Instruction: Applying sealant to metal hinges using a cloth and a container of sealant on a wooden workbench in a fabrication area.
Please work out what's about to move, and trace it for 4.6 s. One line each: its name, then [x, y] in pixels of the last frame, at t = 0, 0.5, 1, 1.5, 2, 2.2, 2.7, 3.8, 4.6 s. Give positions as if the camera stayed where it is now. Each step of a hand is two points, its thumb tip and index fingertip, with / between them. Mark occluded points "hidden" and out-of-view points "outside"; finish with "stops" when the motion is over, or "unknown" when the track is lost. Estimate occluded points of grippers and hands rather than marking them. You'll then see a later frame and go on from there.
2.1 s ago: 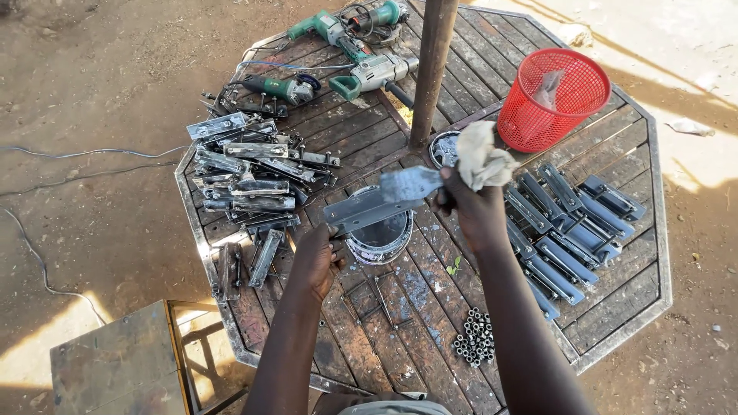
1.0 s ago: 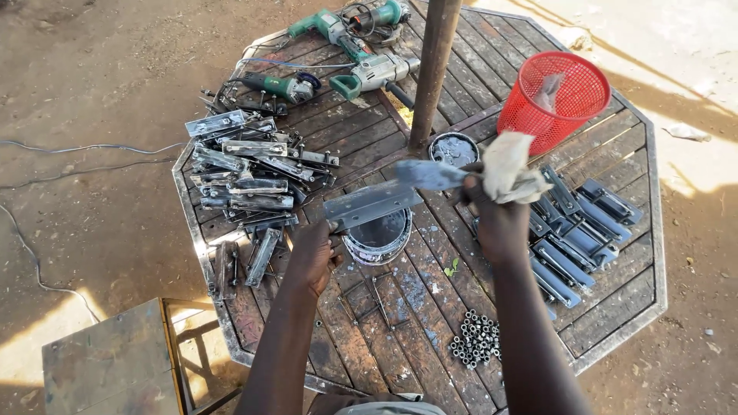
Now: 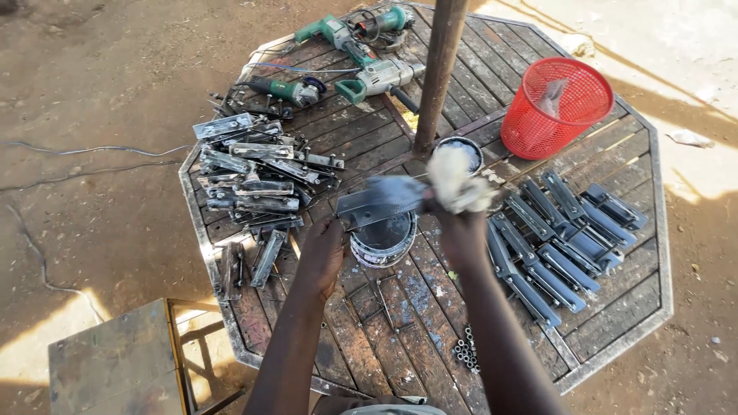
paint brush: [406, 193] [405, 210] [467, 225] [427, 298] [420, 293] [420, 298] [421, 293] hidden hidden
white cloth: [459, 181] [466, 178] [518, 211] [463, 282] [450, 272] [453, 286] [454, 279] stops
grey angled hinge plate: [374, 205] [374, 214] [348, 211] [325, 229] [319, 249] [317, 257] [319, 265] [308, 260] [316, 262]
metal strip with two bolts: [361, 303] [361, 303] [361, 303] [361, 303] [361, 303] [361, 303] [353, 298] [402, 268] [375, 283]
left hand: [343, 224]/[347, 231] [347, 228]/[356, 235] [315, 240]/[316, 245] [307, 267]/[313, 268] [296, 281]/[298, 276] [292, 274]/[284, 275] [281, 279]/[287, 279] [328, 308]/[322, 311] [338, 318]/[333, 322]
right hand: [425, 197]/[433, 179] [429, 197]/[435, 192] [499, 215]/[501, 222] [442, 286]/[445, 296] [433, 278]/[436, 289] [440, 295]/[438, 304] [355, 314]/[372, 312] [420, 269]/[409, 282] [397, 269]/[389, 288]

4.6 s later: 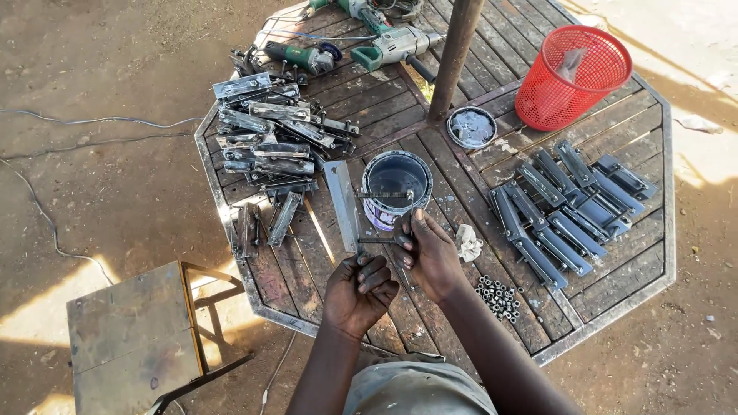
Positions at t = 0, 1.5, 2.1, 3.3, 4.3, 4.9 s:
paint brush: hidden [437, 247] [456, 219] [432, 167] [426, 160] [422, 167]
white cloth: [467, 242] [469, 249] [511, 207] [484, 176] [449, 189] [438, 199]
grey angled hinge plate: [343, 205] [335, 203] [370, 191] [371, 190] [358, 196] [357, 198]
metal strip with two bolts: [404, 218] [405, 285] stops
left hand: [363, 258]/[358, 262] [351, 249]/[346, 253] [381, 241]/[378, 244] [380, 235]/[379, 242] [364, 240]/[359, 249] [359, 243]/[358, 249]
right hand: [422, 210]/[413, 228] [460, 260]/[460, 247] [494, 200]/[495, 195] [474, 163]/[466, 161] [446, 179]/[454, 182] [503, 198]/[483, 199]

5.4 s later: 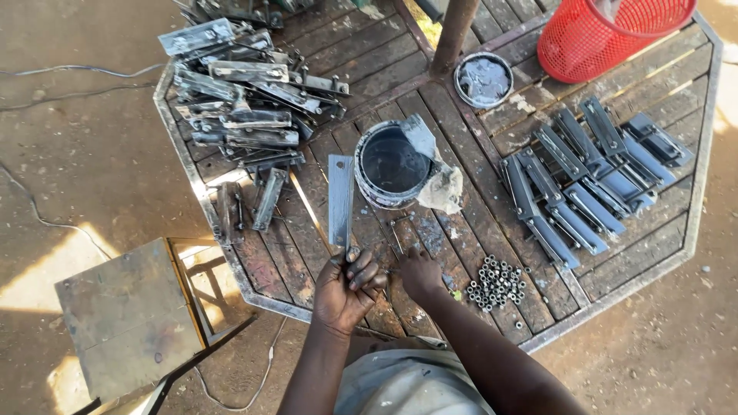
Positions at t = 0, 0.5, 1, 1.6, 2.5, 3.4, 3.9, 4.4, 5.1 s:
grey angled hinge plate: [340, 201] [324, 204] [332, 213] [364, 218] [381, 228] [383, 217] [353, 233] [363, 232] [334, 240]
metal strip with two bolts: [398, 274] [430, 220] [403, 262] [393, 298] [386, 260] [377, 236] [352, 254] [365, 245] [323, 244]
left hand: [348, 255]/[346, 262] [354, 257]/[351, 261] [361, 268]/[359, 272] [376, 277]/[374, 281] [378, 266]/[380, 272] [362, 251]/[389, 272] [333, 248]/[398, 273] [367, 234]/[375, 260] [334, 254]/[334, 270]
right hand: [401, 274]/[404, 266] [438, 221]/[429, 219] [415, 221]/[398, 218] [401, 242]/[392, 229] [404, 229]/[408, 200] [398, 243]/[407, 251] [370, 268]/[382, 271] [368, 281]/[379, 286] [447, 171]/[450, 164]

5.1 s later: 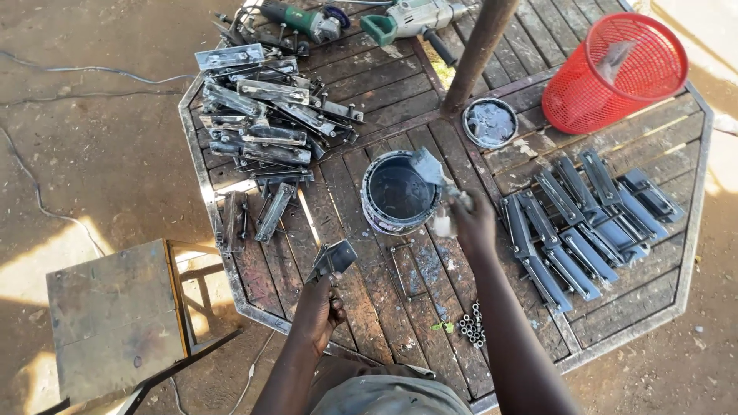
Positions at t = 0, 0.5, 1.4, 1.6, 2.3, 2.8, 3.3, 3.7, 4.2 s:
paint brush: [436, 174] [409, 177] [440, 190] [446, 194] [412, 261] [430, 265] [420, 258] [418, 256] [424, 285]
white cloth: [447, 216] [423, 170] [470, 186] [474, 189] [457, 272] [473, 280] [462, 275] [467, 279] [463, 325]
grey angled hinge plate: [336, 259] [316, 247] [337, 243] [339, 247] [338, 246] [340, 243] [341, 239] [340, 229] [362, 285]
metal strip with two bolts: [326, 263] [315, 243] [336, 241] [338, 245] [338, 244] [340, 241] [345, 239] [342, 228] hidden
left hand: [333, 273]/[332, 289] [338, 277]/[306, 270] [345, 281]/[307, 244] [343, 288]/[312, 249] [348, 286]/[313, 249] [348, 280]/[313, 246] [353, 282]/[317, 244] [358, 270]/[319, 236] [387, 282]/[337, 288]
right hand: [450, 205]/[454, 199] [421, 168]/[422, 166] [464, 185]/[472, 184] [467, 188]/[477, 188] [451, 253]/[448, 257] [474, 262]/[472, 266] [459, 252]/[455, 258] [465, 254]/[462, 260] [441, 303]/[442, 293]

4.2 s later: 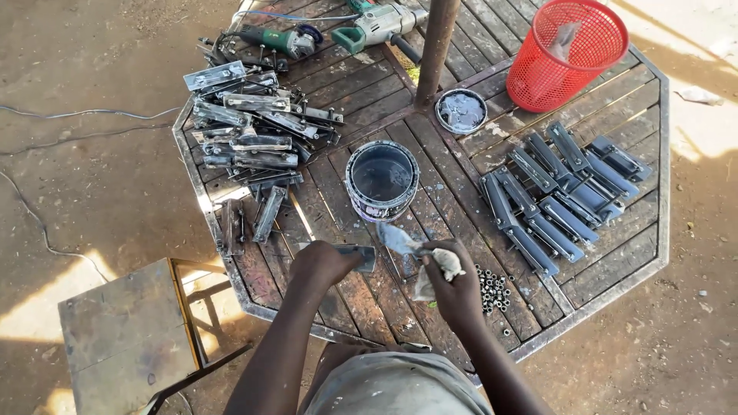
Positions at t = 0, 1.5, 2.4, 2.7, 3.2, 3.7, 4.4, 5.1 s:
paint brush: [404, 242] [392, 261] [418, 240] [390, 251] [406, 255] [403, 260] [399, 266] [365, 211]
white cloth: [441, 269] [421, 263] [460, 250] [428, 248] [446, 249] [420, 249] [415, 251] [412, 211]
grey angled hinge plate: [352, 257] [358, 252] [354, 246] [352, 244] [357, 248] [333, 281] [328, 264] [347, 253]
metal strip with two bolts: hidden hidden hidden hidden hidden [321, 283] [314, 268] [338, 258]
left hand: [373, 250]/[331, 265] [372, 251]/[331, 254] [358, 240]/[327, 253] [362, 241]/[334, 251] [361, 240]/[330, 253] [311, 273]/[344, 306] [301, 259]/[324, 286] [331, 255]/[356, 264]
right hand: [423, 260]/[422, 250] [408, 263]/[403, 247] [445, 241]/[444, 236] [414, 245]/[414, 249] [431, 238]/[433, 249] [413, 257]/[425, 250] [412, 231]/[408, 249] [394, 196]/[392, 197]

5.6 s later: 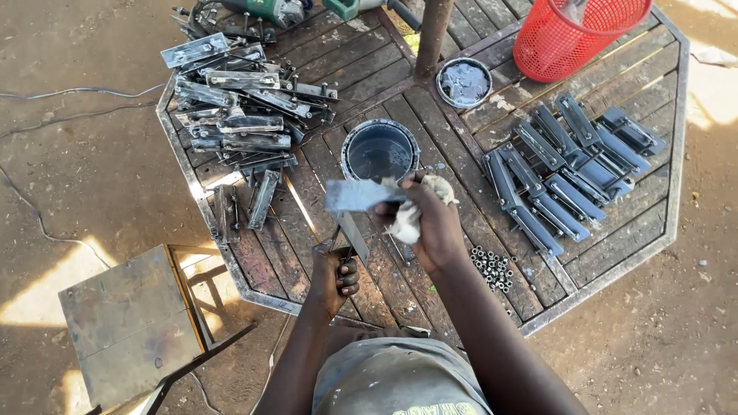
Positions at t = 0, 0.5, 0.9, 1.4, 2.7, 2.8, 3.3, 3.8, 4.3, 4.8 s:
paint brush: [363, 195] [410, 240] [390, 228] [421, 229] [384, 193] [408, 206] [422, 245] [434, 279] [432, 283] [435, 286]
white cloth: [417, 210] [447, 252] [439, 241] [469, 222] [432, 177] [439, 185] [451, 269] [428, 242] [423, 244] [424, 247]
grey angled hinge plate: [352, 234] [323, 215] [320, 212] [332, 247] [346, 267] [336, 255] [335, 250] [354, 239] [363, 214] [373, 221]
metal strip with two bolts: [340, 236] [315, 225] [313, 220] [340, 235] [349, 253] [339, 246] [334, 248] [344, 242] [351, 221] [361, 222]
metal strip with two bolts: [401, 247] [401, 247] [401, 247] [401, 247] [401, 247] [401, 247] [397, 229] [403, 222] [393, 226] [392, 227]
left hand: [334, 245]/[362, 249] [289, 229]/[325, 239] [283, 224]/[332, 229] [289, 263]/[350, 250] [311, 270]/[347, 277] [302, 260]/[340, 269] [300, 247]/[328, 274] [322, 235]/[346, 259] [330, 210]/[362, 240] [337, 210]/[369, 244]
right hand: [404, 186]/[396, 191] [437, 234]/[433, 236] [423, 223]/[420, 222] [450, 198]/[452, 215] [425, 140]/[415, 167] [423, 160]/[420, 176] [408, 254]/[410, 242] [408, 238]/[410, 236] [399, 240]/[399, 235] [402, 239]/[402, 236]

